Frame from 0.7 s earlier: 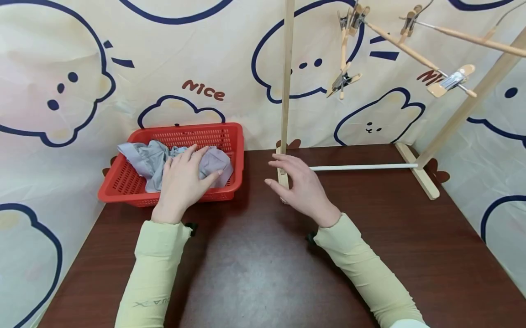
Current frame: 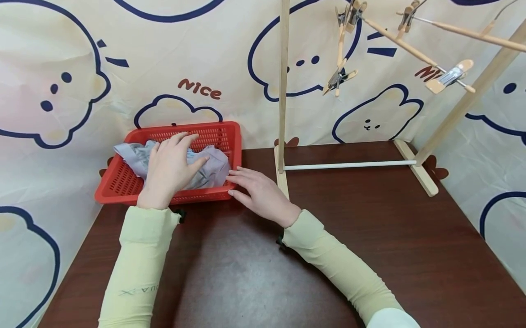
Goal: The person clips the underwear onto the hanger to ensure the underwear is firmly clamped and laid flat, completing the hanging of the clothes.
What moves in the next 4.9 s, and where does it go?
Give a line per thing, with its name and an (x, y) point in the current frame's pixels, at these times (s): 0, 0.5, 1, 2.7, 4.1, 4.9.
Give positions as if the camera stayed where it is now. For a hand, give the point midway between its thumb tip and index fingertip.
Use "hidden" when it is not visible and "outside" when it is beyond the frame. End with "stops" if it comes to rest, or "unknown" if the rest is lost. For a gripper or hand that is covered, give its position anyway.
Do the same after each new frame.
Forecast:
lilac boxer briefs: (214, 166) (214, 166) (214, 166) hidden (224, 142) (234, 148)
left hand: (196, 146) (202, 139) (209, 138) unknown
right hand: (223, 187) (222, 186) (222, 186) (223, 187) (223, 188) (239, 173)

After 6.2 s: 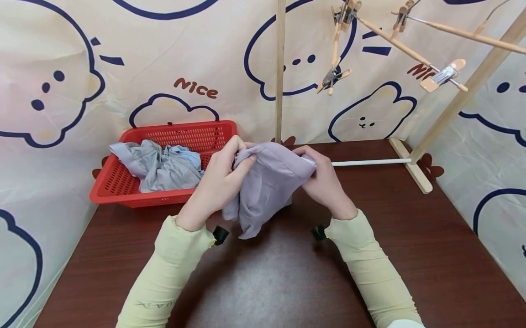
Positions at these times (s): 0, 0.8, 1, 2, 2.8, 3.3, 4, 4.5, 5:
lilac boxer briefs: (268, 182) (287, 189) (290, 191) (299, 187) (264, 196) (257, 216) (288, 231) (286, 233) (285, 226)
left hand: (245, 158) (254, 180) (257, 181) (236, 167) (226, 131) (258, 115) (312, 160) (298, 198) (275, 280)
right hand: (286, 164) (314, 156) (323, 157) (358, 165) (311, 245) (295, 278) (309, 265) (308, 260) (306, 271)

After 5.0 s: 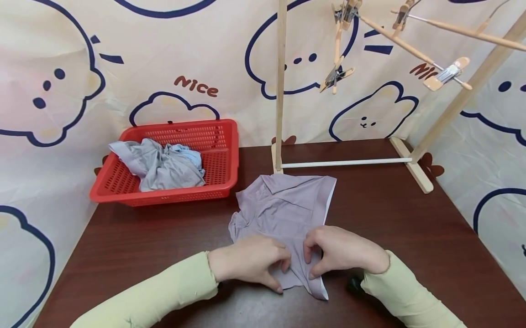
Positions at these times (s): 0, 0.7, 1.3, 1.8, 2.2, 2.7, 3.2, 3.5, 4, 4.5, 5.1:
lilac boxer briefs: (286, 225) (289, 237) (299, 253) (299, 253) (302, 247) (303, 245) (303, 242) (302, 241) (305, 241) (303, 239) (304, 243)
left hand: (276, 279) (274, 297) (287, 233) (277, 221) (270, 204) (278, 201) (276, 213) (267, 233) (288, 268) (300, 288) (279, 158)
right hand: (306, 271) (315, 277) (311, 228) (310, 207) (310, 201) (304, 198) (299, 207) (302, 221) (300, 226) (300, 220) (312, 194)

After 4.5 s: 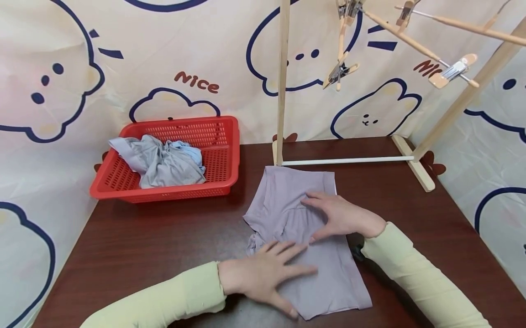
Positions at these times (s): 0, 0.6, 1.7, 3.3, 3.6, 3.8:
left hand: (301, 286) (280, 155) (279, 105) stops
right hand: (301, 219) (314, 192) (330, 175) (514, 27) unknown

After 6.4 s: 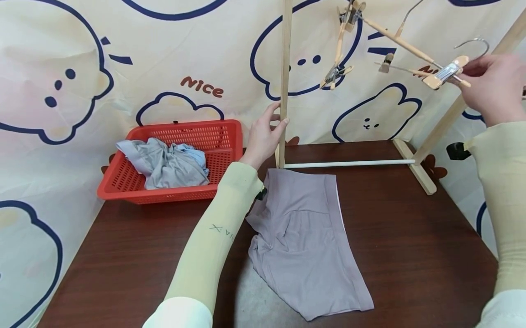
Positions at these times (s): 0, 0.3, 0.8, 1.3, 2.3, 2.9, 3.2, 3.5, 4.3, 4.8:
wooden clip hanger: hidden (442, 94) (409, 129) (384, 150) (365, 165) (354, 180) (350, 187) (343, 202) (341, 225) (345, 226)

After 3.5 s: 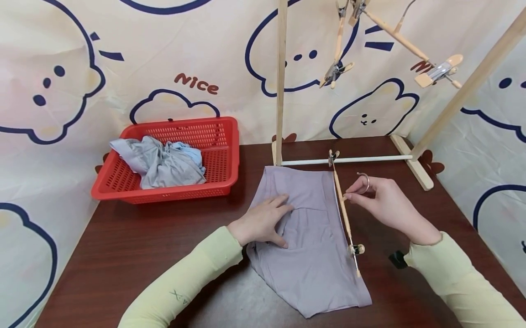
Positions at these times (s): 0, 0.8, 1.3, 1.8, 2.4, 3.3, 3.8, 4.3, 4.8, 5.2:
wooden clip hanger: (341, 200) (339, 222) (343, 224) (350, 225) (348, 226) (346, 225) (347, 226) (350, 224) (353, 228) (353, 230)
right hand: (341, 198) (342, 219) (363, 213) (371, 216) (359, 194) (331, 180) stops

